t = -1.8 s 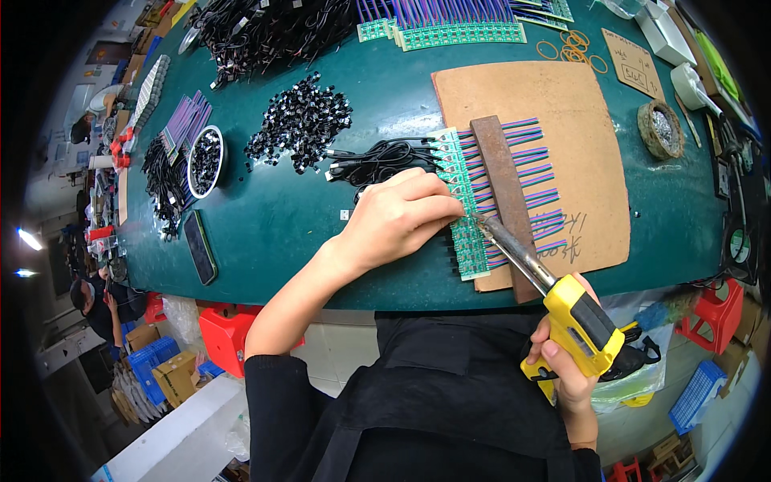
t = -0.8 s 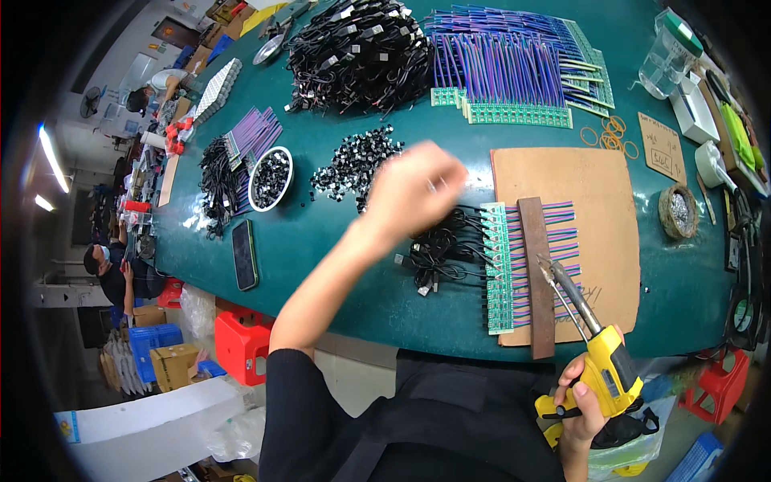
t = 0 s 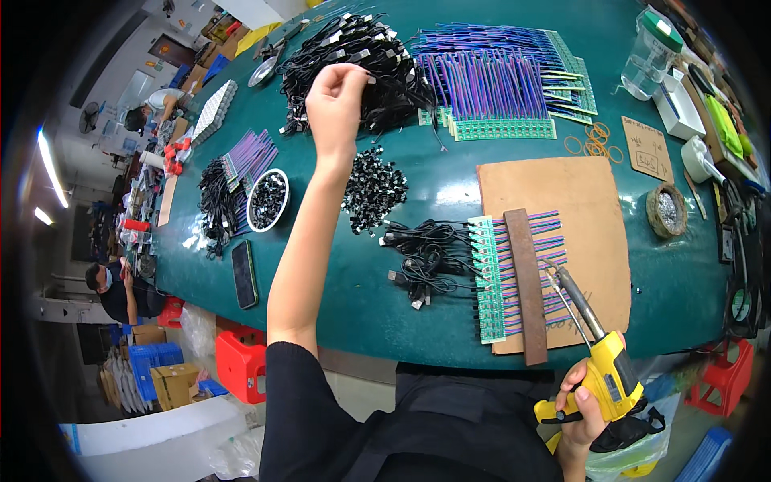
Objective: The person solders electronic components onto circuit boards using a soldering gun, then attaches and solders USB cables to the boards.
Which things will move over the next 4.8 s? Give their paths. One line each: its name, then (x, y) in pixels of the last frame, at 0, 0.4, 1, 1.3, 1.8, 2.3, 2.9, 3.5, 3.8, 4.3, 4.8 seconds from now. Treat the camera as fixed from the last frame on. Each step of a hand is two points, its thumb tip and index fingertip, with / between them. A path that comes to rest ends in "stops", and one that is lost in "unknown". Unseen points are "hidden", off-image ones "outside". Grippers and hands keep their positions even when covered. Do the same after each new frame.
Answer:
yellow soldering gun: (606, 371) (609, 361) (582, 366) (572, 360) (581, 377) (572, 385) (571, 384) (578, 385) (581, 388) (573, 391) (585, 391)
black USB cable: (369, 87) (457, 339) (505, 370) (495, 368) (466, 303) (469, 301) (471, 300) (470, 298) (482, 295) stops
left hand: (359, 72)/(362, 71) (510, 286)/(512, 292) (525, 381)/(529, 373) (517, 374)/(519, 365) (481, 299)/(482, 291) (481, 294)/(482, 288) (483, 294)/(486, 286) (482, 294)/(485, 286) (477, 297)/(486, 288) (469, 304)/(487, 299) (471, 301)/(488, 297)
right hand: (582, 387)/(614, 334) (575, 374)/(615, 321) (539, 375)/(594, 325) (531, 372)/(581, 319) (545, 390)/(584, 334) (543, 400)/(570, 349) (541, 399)/(569, 349) (548, 399)/(575, 349) (554, 401)/(580, 350) (544, 405)/(571, 354) (556, 404)/(584, 353)

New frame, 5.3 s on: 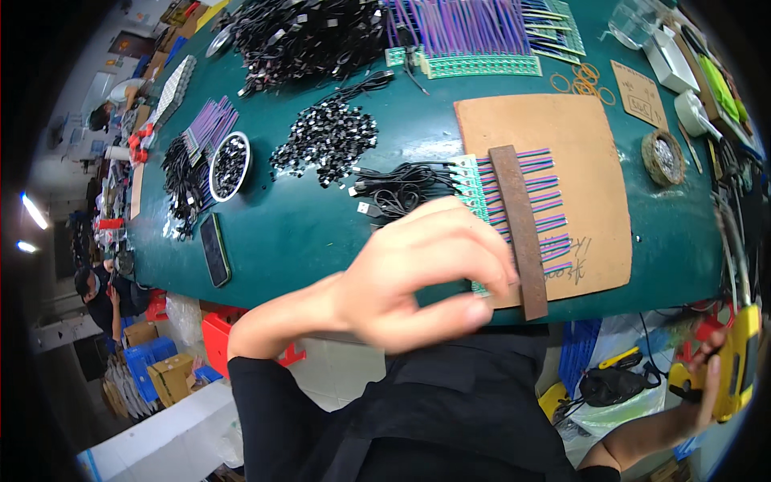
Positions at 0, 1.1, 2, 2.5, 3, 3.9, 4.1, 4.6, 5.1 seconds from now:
yellow soldering gun: (735, 355) (682, 330) (662, 331) (589, 321) (581, 330) (589, 359) (589, 360) (574, 338) (564, 330)
black USB cable: (408, 54) (408, 54) (420, 46) (507, 321) (495, 331) (474, 260) (475, 261) (513, 316) (492, 338)
right hand: (717, 361)/(730, 331) (659, 338)/(672, 304) (640, 336)/(657, 297) (545, 339)/(594, 273) (536, 347)/(591, 282) (560, 377)/(584, 317) (559, 381)/(584, 318) (530, 342)/(592, 293) (529, 348)/(573, 291)

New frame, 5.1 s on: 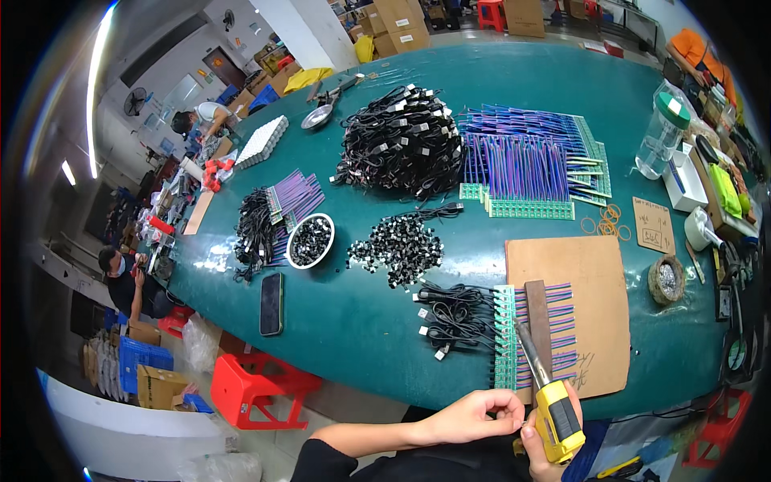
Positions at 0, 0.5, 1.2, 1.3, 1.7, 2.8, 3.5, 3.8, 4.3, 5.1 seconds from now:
yellow soldering gun: (555, 416) (589, 438) (573, 443) (573, 443) (571, 444) (590, 438) (575, 437) (574, 437) (574, 438) (658, 338)
black USB cable: (496, 416) (489, 359) (486, 361) (486, 362) (492, 365) (497, 361) (480, 357) (484, 355) (486, 354) (494, 354)
left hand: (518, 424)/(517, 425) (499, 361)/(494, 357) (496, 364)/(491, 361) (498, 364)/(494, 360) (497, 363)/(493, 359) (499, 354)/(500, 350) (481, 364)/(498, 355) stops
right hand: (525, 429)/(565, 386) (562, 451)/(592, 405) (547, 455)/(571, 414) (546, 455)/(570, 415) (540, 460)/(569, 417) (565, 451)/(590, 407) (547, 450)/(572, 407) (547, 450)/(571, 407) (547, 451)/(572, 409) (663, 357)/(673, 313)

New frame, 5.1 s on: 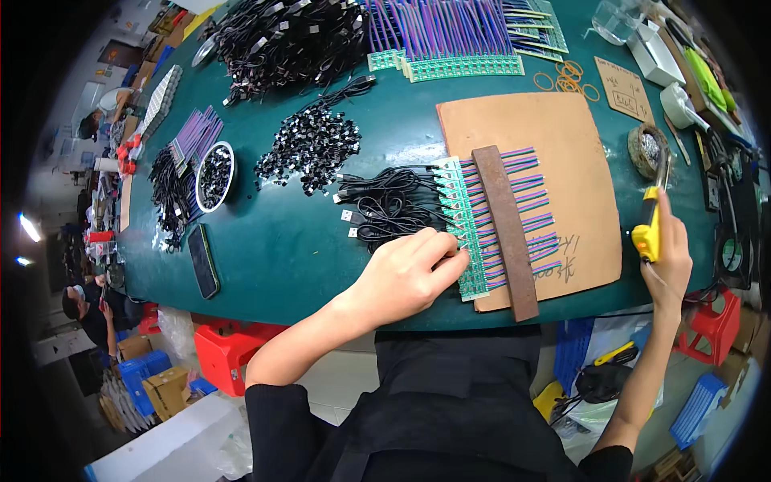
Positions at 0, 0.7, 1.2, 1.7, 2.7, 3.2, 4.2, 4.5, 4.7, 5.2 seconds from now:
yellow soldering gun: (651, 223) (699, 291) (649, 312) (609, 311) (605, 320) (585, 331) (574, 359) (569, 360) (569, 358) (581, 356)
black USB cable: (448, 255) (397, 294) stops
black USB cable: (351, 89) (346, 82) (398, 90) (468, 243) (468, 284) (450, 278) (441, 279) (447, 279) stops
left hand: (438, 269)/(460, 257) (342, 97)/(331, 94) (388, 104)/(405, 117) (473, 260)/(479, 245) (467, 301)/(475, 305) (531, 337)/(538, 321) (459, 270)/(456, 264) stops
right hand: (657, 246)/(668, 195) (678, 304)/(711, 255) (612, 324)/(635, 288) (553, 316)/(630, 263) (561, 324)/(625, 268) (543, 335)/(600, 284) (546, 382)/(569, 319) (538, 383)/(560, 320) (538, 382)/(561, 319) (552, 380)/(572, 315)

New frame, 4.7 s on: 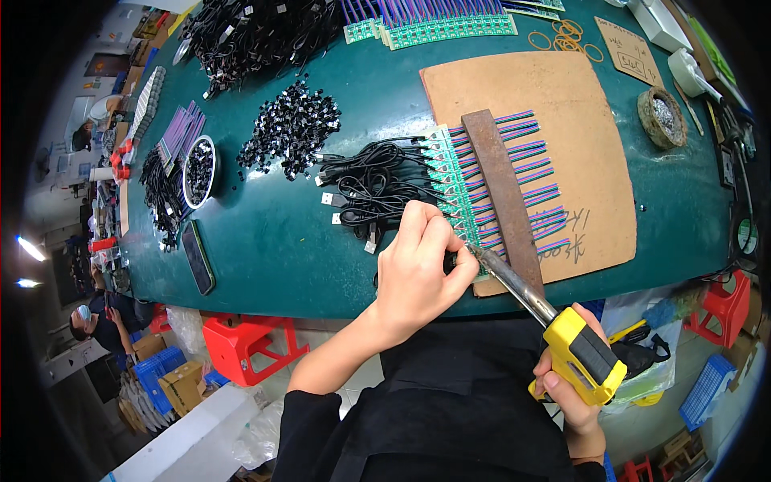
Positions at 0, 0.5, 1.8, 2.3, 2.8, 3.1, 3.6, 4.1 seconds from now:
yellow soldering gun: (581, 349) (593, 348) (595, 358) (612, 335) (625, 319) (630, 315) stops
black USB cable: (449, 260) (449, 261) (390, 333) (387, 332) (409, 319) stops
black USB cable: hidden hidden hidden hidden hidden (324, 20) (364, 62) (368, 66)
black USB cable: hidden hidden hidden hidden (293, 45) (310, 34) (350, 81) (350, 81)
left hand: (458, 248)/(448, 245) (456, 249)/(449, 245) (438, 267)/(462, 255) (440, 269)/(462, 255) (297, 58)/(285, 52) (309, 30)/(322, 46) (401, 121)/(412, 110) (340, 129)/(333, 126)
right hand: (546, 376)/(572, 305) (561, 375)/(584, 300) (562, 384)/(588, 311) (581, 364)/(603, 287) (601, 347)/(607, 282) (607, 343)/(611, 281) (613, 347)/(609, 301) (611, 345)/(609, 298)

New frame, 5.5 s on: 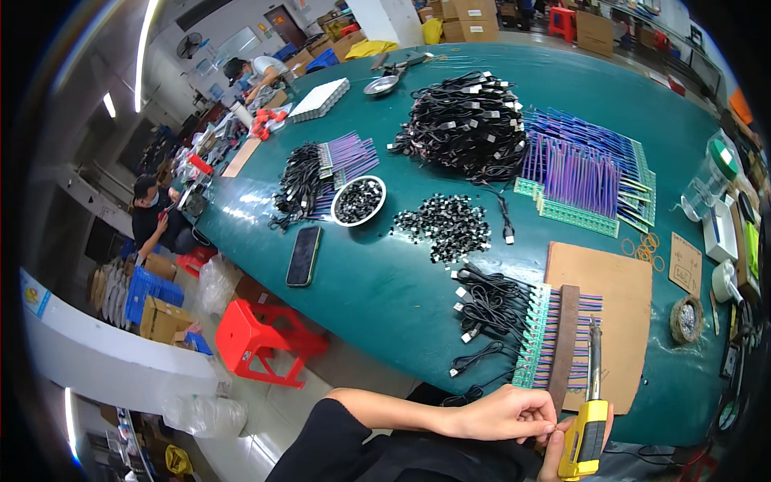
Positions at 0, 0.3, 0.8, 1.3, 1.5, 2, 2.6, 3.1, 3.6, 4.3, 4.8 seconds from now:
yellow soldering gun: (585, 434) (580, 436) (571, 440) (585, 449) (584, 458) (569, 466) (565, 466) (574, 465) (571, 470) stops
black USB cable: (530, 440) (523, 423) (516, 428) (489, 378) (492, 369) (494, 367) (498, 374) (498, 375) (442, 397) (514, 381) (514, 379)
left hand: (550, 428)/(546, 427) (535, 435)/(543, 427) (530, 428)/(532, 421) (516, 377)/(518, 371) (518, 366)/(517, 362) (520, 370)/(518, 364) (517, 370)/(517, 364) (517, 370)/(517, 364) (506, 373)/(521, 370) (495, 385)/(523, 375) (493, 381)/(520, 371)
right hand: (555, 430)/(595, 400) (550, 433)/(602, 407) (539, 438)/(588, 408) (555, 445)/(607, 416) (556, 464)/(597, 427) (543, 473)/(578, 435) (537, 472)/(571, 435) (548, 472)/(579, 436) (546, 476)/(575, 441) (539, 475)/(570, 440) (538, 477)/(568, 441)

